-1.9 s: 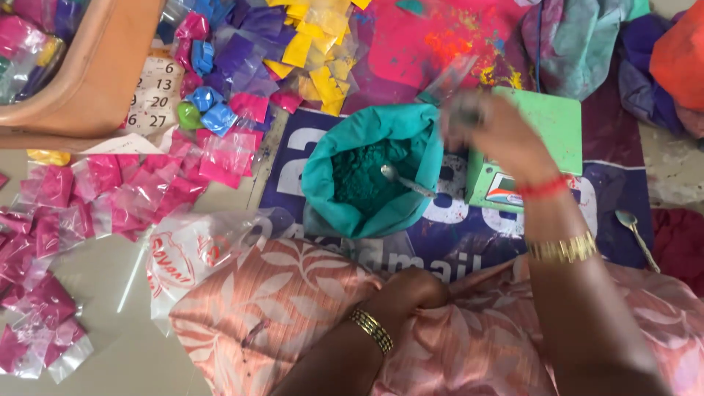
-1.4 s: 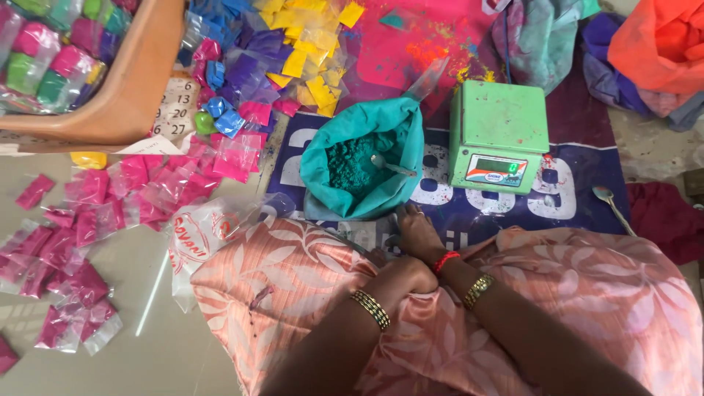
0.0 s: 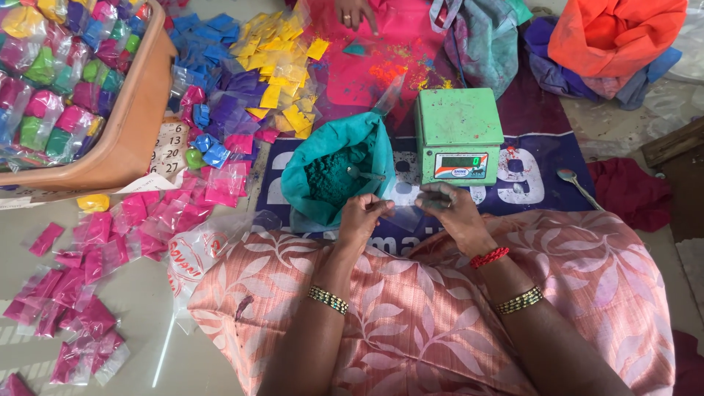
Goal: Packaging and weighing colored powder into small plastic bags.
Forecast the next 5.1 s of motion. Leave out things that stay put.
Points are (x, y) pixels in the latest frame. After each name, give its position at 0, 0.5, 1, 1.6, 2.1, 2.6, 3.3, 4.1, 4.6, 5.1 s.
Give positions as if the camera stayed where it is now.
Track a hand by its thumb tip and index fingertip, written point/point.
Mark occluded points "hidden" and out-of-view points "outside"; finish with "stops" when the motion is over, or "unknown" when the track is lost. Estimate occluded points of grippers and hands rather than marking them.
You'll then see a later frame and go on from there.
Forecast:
small grey metal stapler: (436, 198) (418, 196) (420, 200) (417, 201) (421, 197) (423, 202) (426, 206) (424, 205) (417, 209) (417, 211)
left hand: (393, 204)/(390, 210) (403, 209)/(382, 214) (407, 214)/(405, 207) (400, 204)/(392, 204) (404, 212)/(396, 204) (423, 231)/(415, 182) (415, 225)/(407, 192) (408, 222)/(395, 190) stops
right hand: (418, 206)/(418, 193) (402, 199)/(409, 189) (416, 200)/(414, 190) (413, 202)/(417, 182) (420, 203)/(418, 182) (418, 211)/(410, 201) (415, 212)/(421, 199) (419, 204)/(410, 192) (417, 216)/(407, 203) (418, 209)/(406, 202)

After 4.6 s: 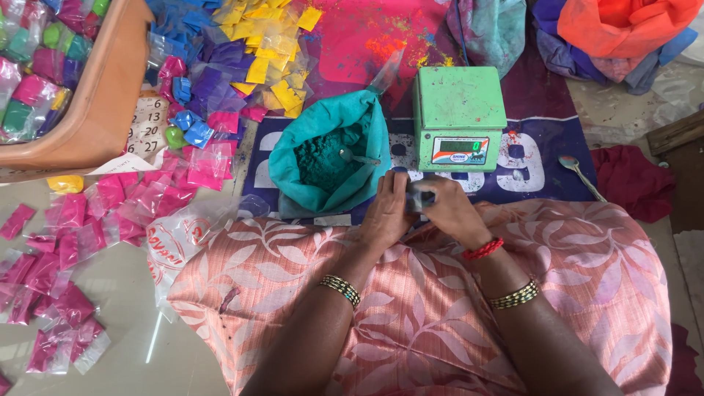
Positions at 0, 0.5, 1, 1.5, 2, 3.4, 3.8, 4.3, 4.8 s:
metal spoon with teal powder: (360, 158) (360, 158) (360, 158) (360, 158) (368, 170) (367, 150) stops
small clear plastic bag: (411, 198) (409, 198) (409, 201) (399, 187) (320, 148) (297, 146) (302, 148) stops
small grey metal stapler: (424, 198) (424, 200) (427, 206) (416, 198) (388, 166) (393, 146) (399, 140) (408, 143) (408, 145)
left hand: (412, 214)/(406, 180) (412, 213)/(404, 181) (412, 211)/(401, 182) (410, 205)/(400, 177) (344, 162)/(323, 141) (316, 161)/(296, 139) (320, 164)/(299, 141) stops
right hand: (423, 205)/(413, 191) (425, 199)/(413, 190) (423, 210)/(406, 194) (401, 203)/(400, 194) (379, 167)/(383, 156) (378, 146)/(374, 143) (385, 138)/(383, 137) (390, 141)/(387, 141) (388, 145)/(383, 144)

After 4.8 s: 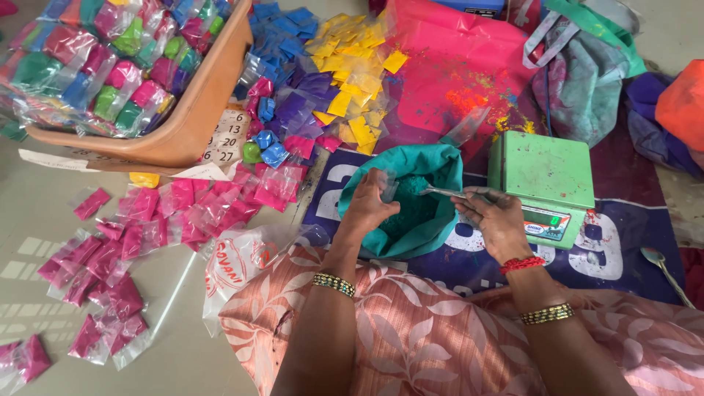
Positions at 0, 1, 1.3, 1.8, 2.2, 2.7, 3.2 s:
metal spoon with teal powder: (442, 191) (444, 178) (442, 182) (445, 182) (444, 184) (443, 185) (429, 183)
small clear plastic bag: (386, 185) (395, 191) (396, 192) (398, 193) (397, 192) (400, 191) (404, 187)
small grey metal stapler: (492, 198) (494, 182) (494, 183) (498, 182) (497, 184) (495, 184) (462, 201)
right hand: (471, 194)/(465, 193) (481, 179)/(474, 178) (478, 181)/(471, 179) (481, 180)/(476, 179) (480, 183)/(473, 181) (478, 182)/(472, 181) (449, 189)/(443, 180)

